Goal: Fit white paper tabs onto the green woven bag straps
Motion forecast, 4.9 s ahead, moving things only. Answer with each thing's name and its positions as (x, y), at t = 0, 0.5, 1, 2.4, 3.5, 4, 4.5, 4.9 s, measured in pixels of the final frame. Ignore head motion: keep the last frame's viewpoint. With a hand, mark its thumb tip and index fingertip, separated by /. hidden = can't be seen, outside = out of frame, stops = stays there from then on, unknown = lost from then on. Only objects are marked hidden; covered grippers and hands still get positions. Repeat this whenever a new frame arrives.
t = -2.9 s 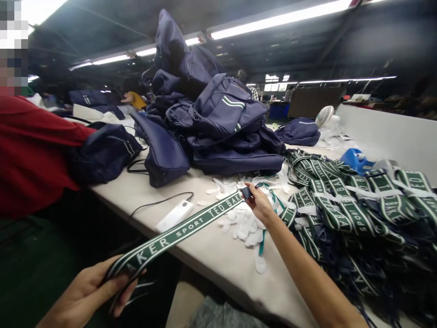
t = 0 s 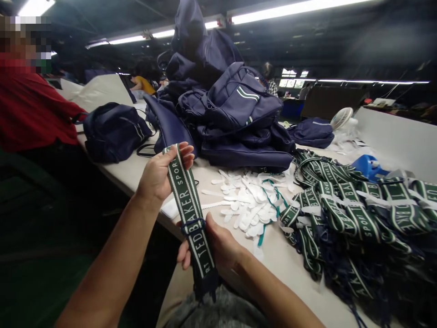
green woven lettered strap: (190, 217) (204, 218) (200, 231) (200, 212) (223, 201) (218, 217) (220, 225) (230, 218)
left hand: (175, 147)/(185, 145) (187, 173)/(190, 192) (200, 244)/(210, 221) (197, 204)/(200, 197) (223, 203)/(222, 211) (222, 207)/(222, 206) (217, 211)/(209, 203) (225, 231)/(225, 221)
right hand: (209, 209)/(173, 230) (201, 240)/(184, 230) (202, 250)/(194, 239) (215, 217)/(206, 211) (237, 191)/(230, 192) (225, 205)/(216, 212) (220, 211)/(211, 213) (231, 210)/(226, 213)

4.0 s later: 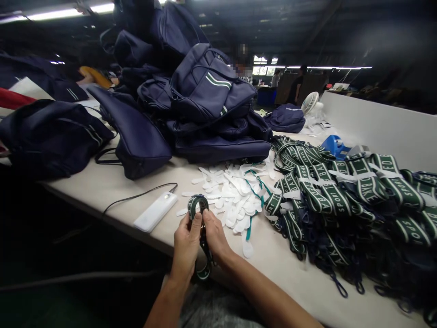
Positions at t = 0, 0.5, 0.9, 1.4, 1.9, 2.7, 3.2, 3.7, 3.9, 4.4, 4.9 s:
green woven lettered strap: (199, 223) (203, 231) (213, 221) (215, 244) (176, 256) (160, 250) (163, 240) (159, 245) (161, 246) (197, 244) (200, 248)
white paper tab: hidden hidden hidden hidden hidden hidden hidden hidden (197, 195) (186, 227) (186, 244)
left hand: (202, 212)/(202, 209) (198, 217)/(188, 209) (209, 237)/(209, 225) (215, 252)/(216, 241) (178, 266)/(182, 263) (161, 254)/(167, 251) (164, 244)/(170, 243) (162, 249)/(167, 248) (162, 252)/(168, 247) (195, 246)/(196, 241) (195, 251)/(196, 236)
right hand: (205, 209)/(197, 217) (200, 216)/(192, 219) (212, 213)/(208, 217) (216, 214)/(209, 219) (194, 209)/(195, 202) (199, 197)/(199, 195) (199, 194)/(202, 192) (200, 192)/(203, 192) (194, 203)/(196, 205) (203, 240)/(201, 250) (195, 245)/(187, 247)

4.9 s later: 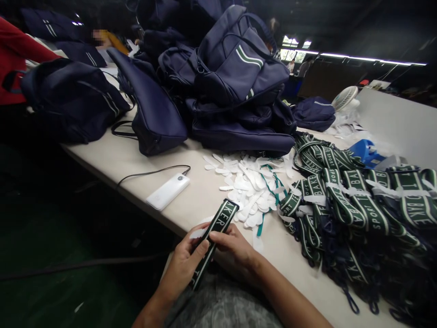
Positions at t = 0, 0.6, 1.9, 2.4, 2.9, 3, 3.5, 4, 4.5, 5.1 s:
green woven lettered strap: (213, 237) (210, 232) hidden hidden (204, 239) (202, 243) (207, 230) (210, 233) (211, 225) (214, 240)
white paper tab: (199, 231) (220, 240) hidden hidden (185, 232) (187, 226) (194, 234) (192, 227) (199, 226) (213, 231)
right hand: (211, 235)/(201, 233) (213, 239)/(220, 246) unknown

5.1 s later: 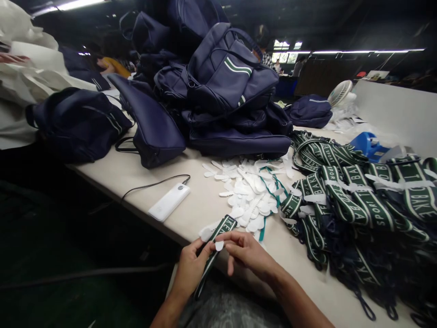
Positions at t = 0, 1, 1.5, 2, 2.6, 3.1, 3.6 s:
left hand: (216, 241)/(219, 235) (210, 236)/(212, 238) (209, 237)/(213, 239) (213, 238)/(216, 238) (211, 239)/(208, 235) unknown
right hand: (221, 243)/(214, 242) (214, 235)/(214, 243) (213, 237)/(217, 241) (216, 233)/(219, 234) (217, 239)/(214, 240) unknown

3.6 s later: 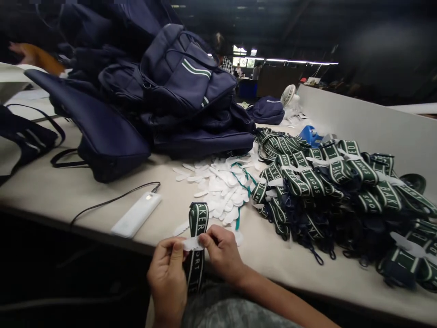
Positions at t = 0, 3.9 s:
left hand: (182, 237)/(180, 242) (208, 215)/(180, 179)

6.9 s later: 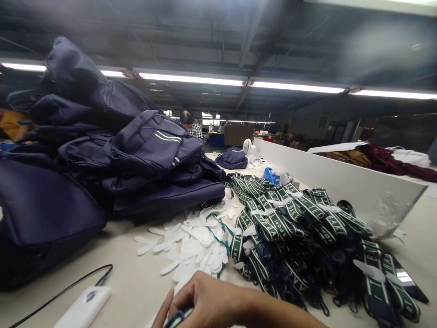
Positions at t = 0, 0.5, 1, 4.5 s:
green woven lettered strap: (179, 318) (182, 305) (175, 308) (190, 306)
right hand: outside (206, 300)/(184, 263) (209, 294)/(190, 269) (198, 262)/(187, 271)

